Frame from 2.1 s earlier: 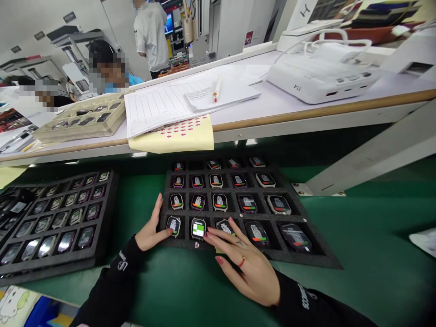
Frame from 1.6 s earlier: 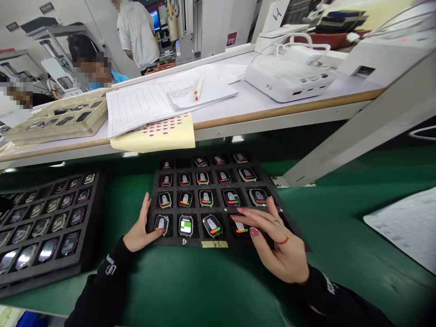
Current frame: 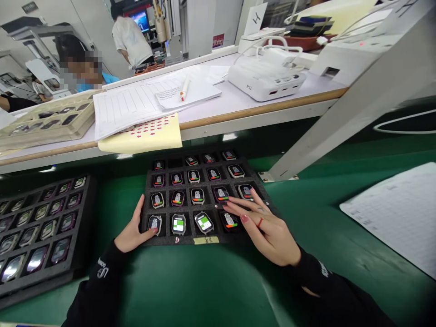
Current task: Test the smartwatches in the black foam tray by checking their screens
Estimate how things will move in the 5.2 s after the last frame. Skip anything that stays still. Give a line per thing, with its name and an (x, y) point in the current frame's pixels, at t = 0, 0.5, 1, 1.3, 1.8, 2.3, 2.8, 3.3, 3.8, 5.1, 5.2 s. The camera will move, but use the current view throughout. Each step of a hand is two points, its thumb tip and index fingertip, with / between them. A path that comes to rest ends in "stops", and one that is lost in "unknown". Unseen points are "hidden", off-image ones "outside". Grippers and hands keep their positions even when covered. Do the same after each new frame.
black foam tray of lit smartwatches: (204, 196) (203, 196) (202, 197) (205, 196) (204, 196) (205, 197) (204, 199) (209, 211) stops
left hand: (155, 226)/(142, 195) (148, 209)/(142, 192) (149, 196)/(146, 184) (150, 193)/(146, 182) (150, 194)/(146, 183) (150, 193)/(146, 183) (147, 197)/(142, 184) (148, 212)/(144, 196) (152, 210)/(146, 192) stops
right hand: (243, 217)/(225, 212) (261, 230)/(242, 217) (284, 211)/(283, 186) (271, 215)/(270, 182) (269, 210)/(268, 181) (274, 202)/(265, 185) (272, 195)/(263, 180) (288, 214)/(277, 197) (207, 233)/(196, 205) (225, 215)/(217, 196) (230, 212)/(221, 193)

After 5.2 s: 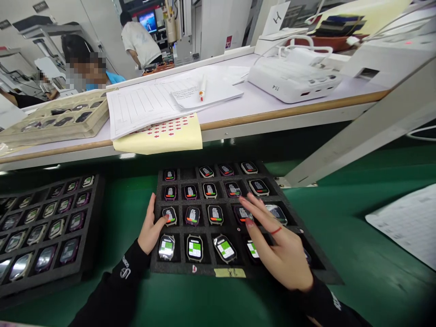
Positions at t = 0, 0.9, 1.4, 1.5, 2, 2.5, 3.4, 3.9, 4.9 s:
black foam tray of lit smartwatches: (224, 215) (222, 214) (222, 217) (222, 218) (225, 227) stops
left hand: (166, 212)/(153, 194) (165, 211)/(155, 194) (159, 213)/(155, 198) (158, 215)/(155, 199) (155, 221)/(149, 205) (158, 199)/(153, 188) (158, 201)/(156, 188) stops
right hand: (252, 220)/(244, 199) (285, 206)/(285, 192) (290, 204)/(289, 191) (293, 205)/(290, 192) (297, 214)/(290, 197) (284, 184)/(275, 170) (285, 186)/(276, 174) (284, 196)/(276, 172) (285, 228)/(273, 200)

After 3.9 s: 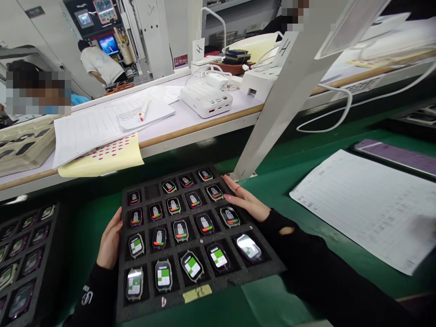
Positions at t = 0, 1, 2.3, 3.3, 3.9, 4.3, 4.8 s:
left hand: (123, 221)/(123, 207) (124, 221)/(124, 207) (125, 224)/(123, 209) (126, 226)/(123, 209) (126, 225)/(123, 209) (126, 220)/(122, 207) (123, 205)/(121, 196)
right hand: (225, 193)/(222, 173) (222, 223)/(208, 201) (222, 238)/(201, 236) (191, 253)/(173, 241) (212, 229)/(192, 216) (228, 203)/(228, 182) (227, 192)/(223, 175)

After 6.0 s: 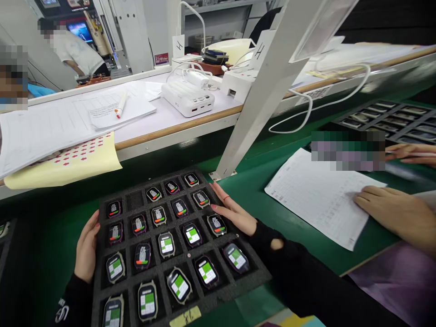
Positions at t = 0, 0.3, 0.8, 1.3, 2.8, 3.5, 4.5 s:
right hand: (213, 203)/(213, 179) (215, 212)/(213, 179) (220, 201)/(206, 194) (220, 199)/(209, 189) (217, 182)/(208, 177) (222, 185)/(213, 184) (215, 187)/(210, 186)

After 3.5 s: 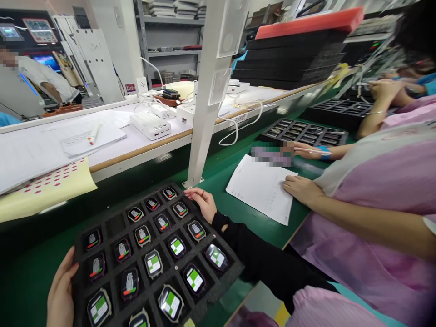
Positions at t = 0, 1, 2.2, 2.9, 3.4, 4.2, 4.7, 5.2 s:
right hand: (191, 193)/(185, 193) (187, 196)/(184, 196) (188, 196)/(184, 193) (178, 208)/(174, 186) (181, 205)/(175, 186) stops

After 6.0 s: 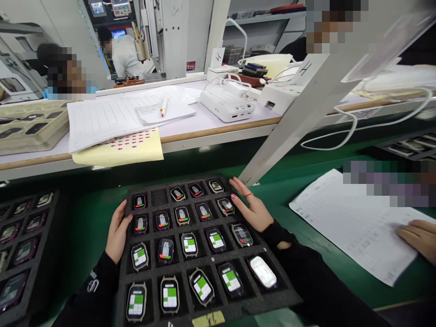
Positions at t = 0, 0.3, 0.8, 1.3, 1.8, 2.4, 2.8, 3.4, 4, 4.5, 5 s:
right hand: (233, 195)/(234, 176) (224, 195)/(227, 171) (209, 195)/(201, 179) (212, 194)/(202, 183) (238, 178)/(233, 175) (232, 178)/(228, 177) stops

